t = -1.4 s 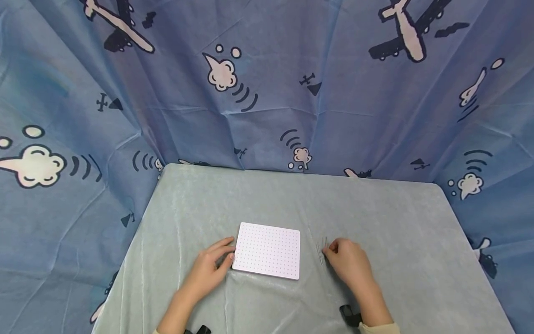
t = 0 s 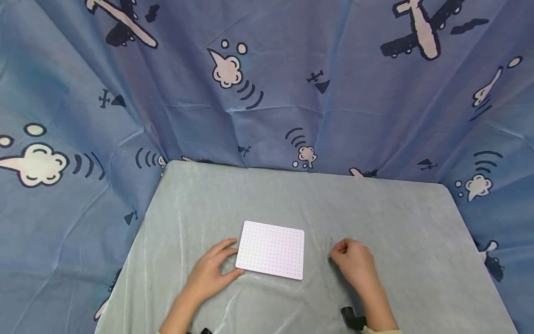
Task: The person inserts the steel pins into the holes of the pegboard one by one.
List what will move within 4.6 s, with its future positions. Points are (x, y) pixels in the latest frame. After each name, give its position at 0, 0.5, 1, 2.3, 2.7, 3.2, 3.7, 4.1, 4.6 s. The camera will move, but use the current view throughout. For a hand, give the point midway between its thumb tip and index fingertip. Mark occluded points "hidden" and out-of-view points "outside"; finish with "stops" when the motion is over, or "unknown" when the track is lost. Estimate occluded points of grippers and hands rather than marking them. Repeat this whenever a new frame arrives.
thin steel pin: (331, 247) (311, 236) (278, 232) (274, 235) stops
right hand: (345, 252) (321, 239) (289, 232) (286, 235) (317, 226) (342, 230) (346, 244) (344, 248) (342, 251)

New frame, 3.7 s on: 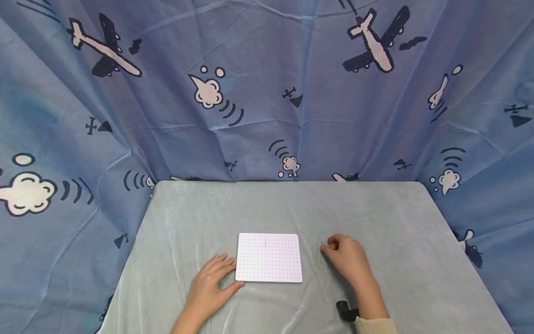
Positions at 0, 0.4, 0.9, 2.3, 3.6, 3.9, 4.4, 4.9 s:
thin steel pin: hidden hidden hidden (323, 248) (278, 237) (274, 238) (273, 243) (271, 244)
right hand: (334, 245) (332, 250) (330, 253) (337, 247) (288, 236) (284, 238) (283, 242) (282, 244)

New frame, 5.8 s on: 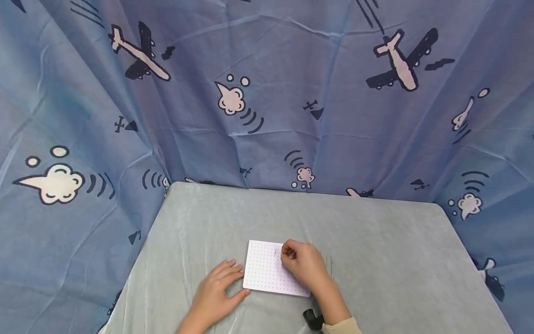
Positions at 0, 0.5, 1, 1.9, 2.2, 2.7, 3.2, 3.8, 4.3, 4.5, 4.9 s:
thin steel pin: hidden hidden hidden hidden hidden (331, 265) (332, 261) (313, 250) (294, 252) (293, 251) (289, 253)
right hand: (293, 255) (302, 254) (330, 257) (339, 266) (340, 267) (341, 267) (341, 259) (323, 251) (306, 253) (303, 252) (300, 253)

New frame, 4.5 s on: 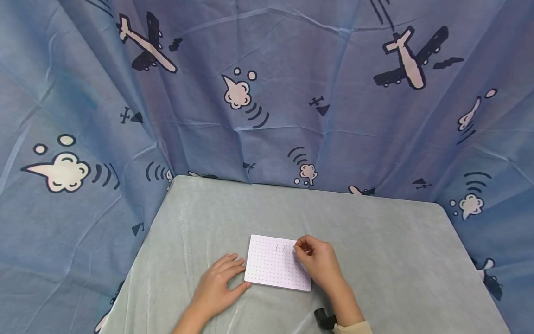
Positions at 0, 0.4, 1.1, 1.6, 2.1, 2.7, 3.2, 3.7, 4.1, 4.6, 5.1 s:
right hand: (305, 248) (302, 249) (302, 250) (301, 252) (328, 256) (342, 267) (344, 268) (345, 270) (346, 272) (344, 269) (349, 258)

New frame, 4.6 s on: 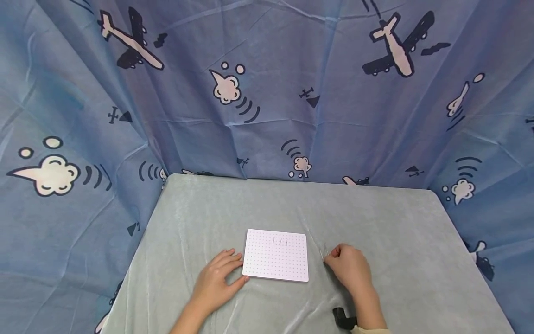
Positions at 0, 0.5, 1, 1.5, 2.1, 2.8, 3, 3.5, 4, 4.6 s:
thin steel pin: (325, 258) (330, 250) (315, 236) (296, 241) stops
right hand: (340, 259) (344, 248) (325, 234) (307, 240) (305, 241) (305, 243) (305, 242) (305, 241) (325, 243) (337, 253)

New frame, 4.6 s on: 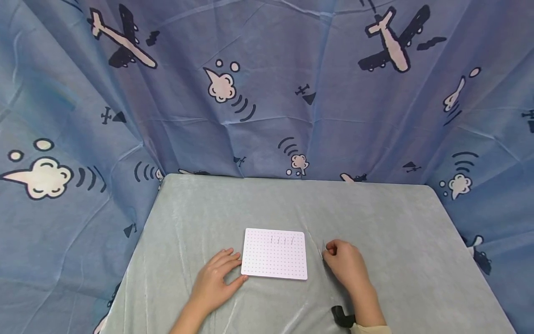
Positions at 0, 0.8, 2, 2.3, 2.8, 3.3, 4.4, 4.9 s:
thin steel pin: hidden (326, 253) (327, 246) (319, 241) (298, 239) (292, 242) stops
right hand: (336, 251) (339, 255) (338, 245) (329, 242) (309, 242) (303, 243) (299, 245) (299, 246)

